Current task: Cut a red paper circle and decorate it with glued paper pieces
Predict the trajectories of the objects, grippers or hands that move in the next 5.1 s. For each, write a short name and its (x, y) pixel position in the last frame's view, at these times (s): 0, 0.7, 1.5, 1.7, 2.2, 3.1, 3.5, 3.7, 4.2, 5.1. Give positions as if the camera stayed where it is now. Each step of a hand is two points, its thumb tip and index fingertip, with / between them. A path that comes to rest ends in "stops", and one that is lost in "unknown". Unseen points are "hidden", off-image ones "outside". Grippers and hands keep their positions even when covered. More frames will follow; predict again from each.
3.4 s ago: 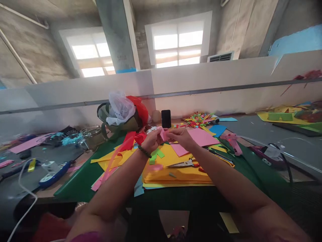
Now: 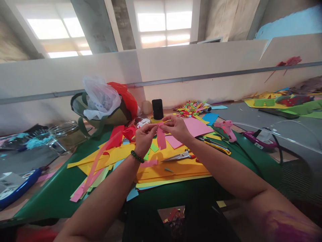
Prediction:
pink paper strip: (161, 136) (159, 136) (160, 136) (164, 131) (166, 122) (147, 126) (144, 126) (144, 130) (152, 142) (156, 146)
scissors with red and yellow handles: (185, 155) (185, 155) (185, 155) (185, 155) (185, 155) (185, 155) (185, 155) (185, 155) (189, 154) (196, 167)
left hand: (161, 127)/(158, 127) (161, 127)/(160, 128) (168, 131)/(169, 135) (170, 133)/(170, 139) (163, 131)/(162, 133) (132, 114)/(132, 119) (140, 117)/(142, 117) (142, 121)/(144, 119) (159, 131)/(158, 134) (172, 144)/(166, 143)
right hand: (158, 127)/(163, 122) (157, 125)/(161, 127) (159, 123)/(162, 126) (164, 117)/(168, 120) (173, 108)/(176, 112) (158, 132)/(162, 135) (155, 140)/(159, 141) (160, 140)/(161, 140) (197, 158)/(188, 148) (212, 163)/(186, 174)

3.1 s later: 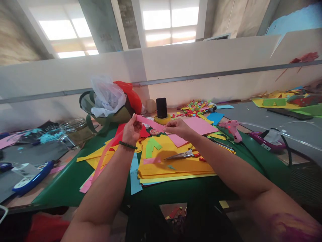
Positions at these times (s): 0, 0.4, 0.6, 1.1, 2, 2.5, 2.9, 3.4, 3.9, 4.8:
pink paper strip: (151, 124) (149, 124) (148, 128) (156, 140) (160, 143) (161, 144) (167, 144) (164, 140) (153, 131) (167, 127)
scissors with red and yellow handles: (189, 154) (189, 154) (189, 154) (192, 153) (199, 165) (199, 165) (197, 160) (216, 143) (189, 155) (189, 155)
left hand: (137, 112)/(137, 117) (144, 115)/(147, 115) (146, 119)/(148, 117) (163, 129)/(162, 132) (176, 142)/(170, 141) (178, 143)/(170, 141) (182, 147)/(176, 146) (172, 137)/(171, 142) (162, 124)/(159, 126) (133, 122)/(127, 128)
right hand: (162, 130)/(166, 133) (159, 138)/(163, 139) (164, 138)/(164, 138) (201, 157)/(192, 146) (216, 161)/(189, 172) (219, 163)/(190, 170) (216, 158)/(187, 166) (221, 145)/(197, 149) (190, 155)/(185, 148) (171, 124)/(174, 126)

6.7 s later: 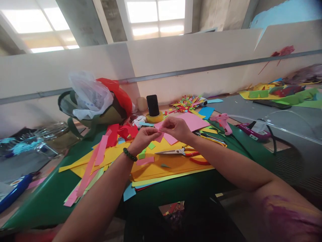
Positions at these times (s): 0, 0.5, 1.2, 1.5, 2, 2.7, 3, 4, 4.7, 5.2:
pink paper strip: (159, 134) (159, 131) (160, 126) (157, 134) (157, 133) (151, 146) (153, 142) (156, 142) (163, 134) (164, 133)
left hand: (164, 134)/(163, 136) (164, 133)/(161, 135) (162, 132)/(156, 135) (158, 124)/(162, 138) (158, 126)/(162, 134) (159, 135)/(159, 136) (161, 139)/(158, 144) (164, 139)/(164, 144) (169, 137)/(167, 142) (168, 135)/(166, 139)
right hand: (159, 130)/(163, 129) (158, 130)/(160, 127) (160, 123)/(166, 119) (158, 129)/(161, 125) (159, 127)/(163, 127) (161, 137)/(164, 140) (162, 143)/(156, 135) (163, 132)/(165, 133) (163, 132)/(164, 122) (164, 129)/(164, 121)

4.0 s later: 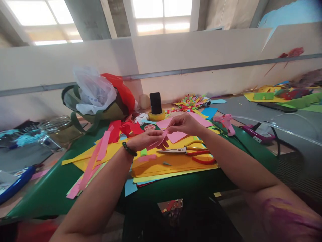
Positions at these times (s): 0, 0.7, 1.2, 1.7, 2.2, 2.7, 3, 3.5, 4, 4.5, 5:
pink paper strip: (159, 140) (166, 132) (167, 131) (166, 132) (166, 132) (167, 128) (165, 126) (164, 125) (158, 123) (141, 118) (148, 119)
scissors with red and yellow handles: (184, 150) (184, 150) (184, 150) (184, 150) (184, 150) (184, 150) (184, 150) (184, 150) (184, 150) (186, 151) (199, 141)
left hand: (168, 137)/(167, 142) (172, 135)/(170, 140) (171, 133)/(169, 137) (172, 134)/(170, 138) (172, 134)/(169, 140) (162, 129)/(164, 133) (159, 126)/(165, 126) (165, 128)/(164, 125) (165, 124)/(162, 128) (155, 121)/(153, 123) (160, 121)/(158, 124)
right hand: (167, 130)/(168, 131) (167, 130)/(167, 120) (167, 127)/(168, 119) (165, 131)/(166, 124) (164, 135)/(168, 132) (168, 117)/(173, 125) (163, 122)/(167, 127) (166, 125)/(170, 123) (161, 130)/(168, 127) (197, 156)/(188, 146) (211, 162)/(194, 142)

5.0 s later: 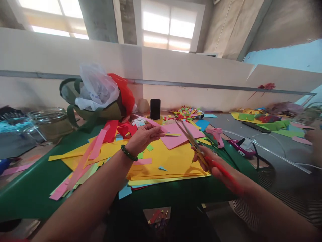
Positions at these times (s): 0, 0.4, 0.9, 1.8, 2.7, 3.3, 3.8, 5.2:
pink paper strip: (151, 123) (157, 126) (158, 127) (157, 128) (158, 129) (145, 117) (160, 123) (167, 133)
scissors with red and yellow handles: (197, 148) (189, 158) (188, 158) (186, 157) (188, 158) (188, 158) (179, 162) (179, 162)
left hand: (162, 126)/(161, 129) (166, 127)/(165, 131) (169, 129)/(166, 134) (170, 130)/(166, 134) (170, 131)/(168, 136) (153, 126)/(152, 127) (162, 141)/(159, 142) (169, 136)/(163, 141)
right hand: (208, 168)/(191, 149) (190, 172)/(183, 164) (192, 172)/(187, 169) (193, 170)/(183, 167) (188, 166)/(183, 166) (193, 163)/(184, 155) (164, 135)/(163, 131) (166, 127)/(168, 129)

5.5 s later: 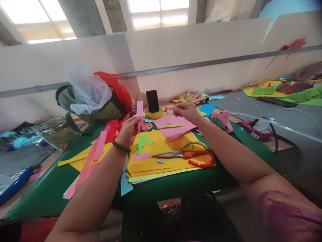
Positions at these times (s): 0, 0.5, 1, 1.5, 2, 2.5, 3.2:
pink paper strip: (140, 115) (144, 118) (156, 130) (161, 131) (173, 112) (176, 102) (177, 93)
narrow yellow paper strip: (171, 126) (169, 123) (160, 130) (164, 129) (175, 114) (177, 105) (180, 97)
left hand: (143, 116)/(141, 118) (146, 121)/(145, 122) (160, 132)/(163, 131) (167, 134)/(165, 134) (147, 115)/(146, 117) (171, 143)/(167, 142) (160, 129)/(164, 133)
right hand: (171, 108)/(173, 112) (175, 117)/(173, 119) (167, 119)/(163, 125) (161, 121)/(161, 115) (178, 109)/(182, 107) (185, 98)/(189, 98) (190, 91)/(194, 92)

